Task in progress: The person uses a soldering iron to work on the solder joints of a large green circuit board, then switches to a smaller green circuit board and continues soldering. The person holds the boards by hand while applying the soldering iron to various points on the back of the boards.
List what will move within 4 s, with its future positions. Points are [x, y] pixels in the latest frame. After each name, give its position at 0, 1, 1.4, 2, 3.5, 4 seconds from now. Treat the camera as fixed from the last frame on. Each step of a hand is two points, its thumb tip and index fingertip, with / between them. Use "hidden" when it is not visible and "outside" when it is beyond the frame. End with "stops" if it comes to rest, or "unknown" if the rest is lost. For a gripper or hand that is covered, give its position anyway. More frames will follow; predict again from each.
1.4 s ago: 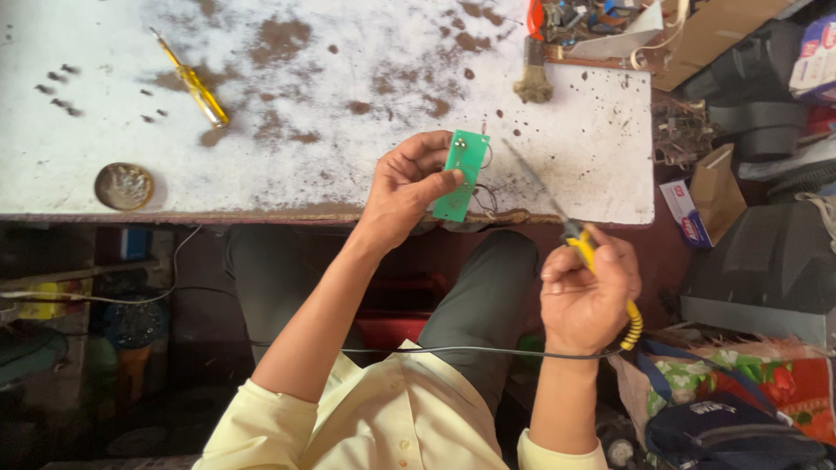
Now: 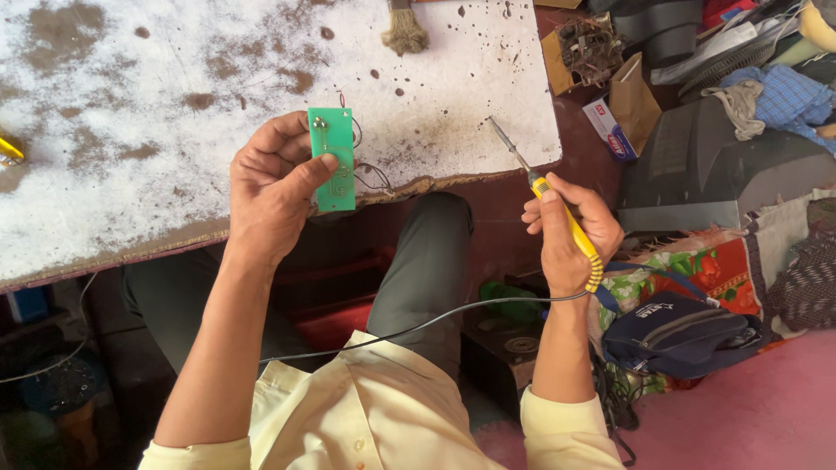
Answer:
yellow soldering iron: [541, 187] [546, 181] [550, 178] [554, 183] [469, 190] [470, 188]
left hand: [330, 162]/[323, 121] [329, 164]/[324, 124] [329, 165]/[322, 126] [330, 163]/[325, 123] [335, 172]/[341, 141] [336, 173]/[343, 140]
right hand: [551, 193]/[550, 178] [557, 187]/[555, 174] [563, 186]/[560, 172] [569, 190]/[566, 179] [503, 192]/[481, 184] [505, 190]/[483, 182]

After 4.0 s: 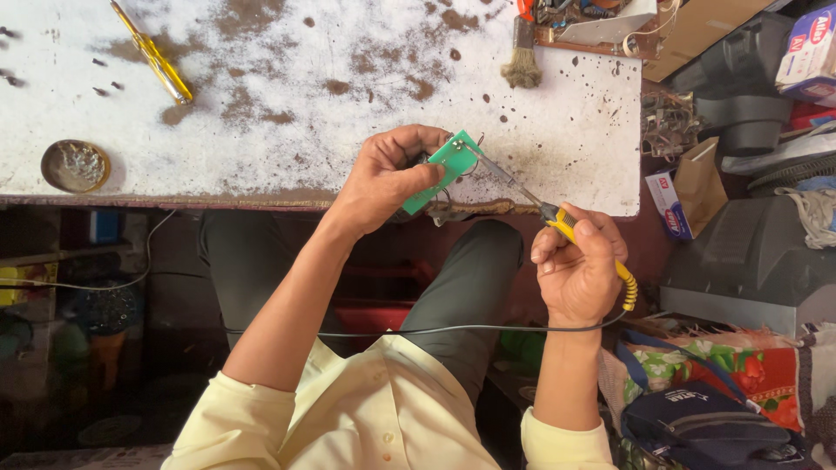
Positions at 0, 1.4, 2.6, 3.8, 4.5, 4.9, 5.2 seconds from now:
yellow soldering iron: [554, 215] [544, 225] [550, 219] [576, 234] [568, 229] stops
left hand: [441, 172]/[454, 145] [440, 172]/[454, 145] [439, 172]/[452, 147] [443, 180]/[455, 155] [445, 185]/[457, 163] stops
right hand: [589, 225]/[568, 213] [572, 242]/[562, 222] [582, 233]/[565, 218] [609, 249]/[592, 234] [604, 242]/[587, 226] stops

